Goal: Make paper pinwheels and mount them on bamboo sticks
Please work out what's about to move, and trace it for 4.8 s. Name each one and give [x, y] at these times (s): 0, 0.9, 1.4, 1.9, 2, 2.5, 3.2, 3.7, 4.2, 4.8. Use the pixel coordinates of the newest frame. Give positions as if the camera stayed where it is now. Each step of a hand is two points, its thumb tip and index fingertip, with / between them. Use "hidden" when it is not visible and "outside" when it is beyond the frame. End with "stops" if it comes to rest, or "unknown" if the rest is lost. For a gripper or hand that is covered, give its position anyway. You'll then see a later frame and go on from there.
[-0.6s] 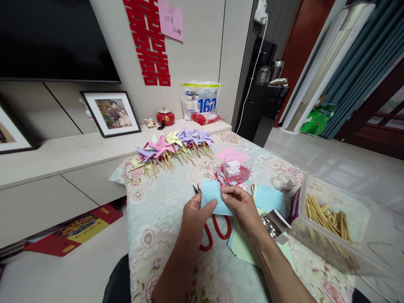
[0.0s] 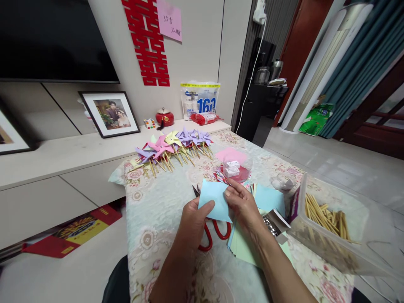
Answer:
light blue paper square: [215, 200] [218, 204] [222, 215] [216, 208] [216, 212] [214, 213] [217, 217] [216, 201] [214, 202] [212, 198]
left hand: [218, 201]/[219, 200] [208, 206]/[212, 202] [209, 209]/[220, 208] [205, 192]/[211, 191] [217, 200]/[215, 197] [217, 200]/[216, 197] unknown
right hand: [225, 192]/[227, 180] [240, 182]/[235, 176] [223, 202]/[221, 204] [223, 200]/[225, 206] [222, 201]/[224, 207] [220, 205]/[220, 206] [219, 210]/[216, 209] [225, 197]/[227, 194] [220, 198]/[221, 201] [219, 199]/[222, 204]

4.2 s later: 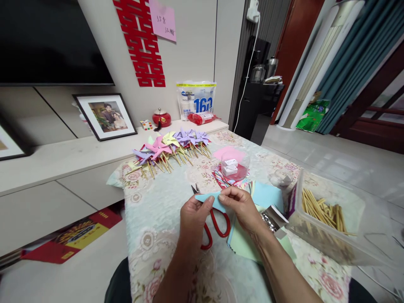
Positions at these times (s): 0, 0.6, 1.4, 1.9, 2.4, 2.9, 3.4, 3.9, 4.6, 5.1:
light blue paper square: [212, 200] [210, 197] [195, 189] [195, 196] [208, 198] [210, 199] [209, 199] [209, 199] [204, 198] [198, 203]
red-handled scissors: [211, 219] [211, 219] [204, 215] [206, 204] [205, 214] stops
small white closed box: hidden hidden [248, 210] [248, 210] [248, 210] [248, 210] [243, 206] [258, 234] [262, 244] [266, 254]
left hand: [215, 197]/[212, 197] [212, 194]/[209, 196] [192, 192]/[188, 195] [193, 193]/[189, 194] [210, 198]/[204, 194] [209, 197]/[204, 195] [208, 198]/[204, 195] [207, 197]/[204, 195] [201, 196]/[199, 196] [195, 199]/[197, 200]
right hand: [218, 196]/[220, 199] [217, 198]/[220, 202] [215, 221]/[214, 216] [217, 213]/[217, 211] [216, 214]/[215, 209] [276, 235]/[270, 237] [254, 221]/[247, 204] [264, 246]/[259, 238] [247, 213]/[239, 206] [200, 234]/[193, 231]

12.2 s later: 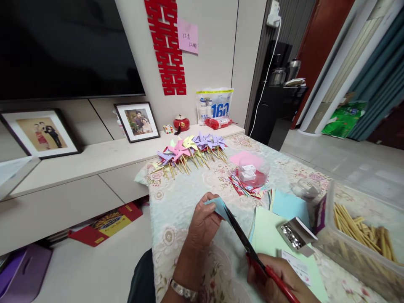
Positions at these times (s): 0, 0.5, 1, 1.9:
light blue paper square: [218, 207] [218, 206] [221, 200] [238, 210]
left hand: [218, 205]/[215, 204] [217, 204]/[213, 204] [218, 196]/[215, 197] [228, 198]/[236, 200]

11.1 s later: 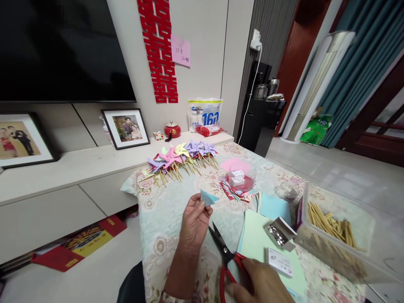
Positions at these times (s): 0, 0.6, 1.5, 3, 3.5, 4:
light blue paper square: [208, 198] [220, 202] [229, 216] [231, 222] [235, 209] [228, 212]
left hand: [206, 203]/[200, 196] [219, 203]/[213, 198] [232, 211]/[229, 202] [232, 212]/[231, 203] stops
right hand: [231, 282]/[233, 276] [231, 202]/[232, 190] [233, 205]/[229, 202] [231, 216]/[230, 193] [236, 206]/[236, 195] [232, 210]/[232, 198]

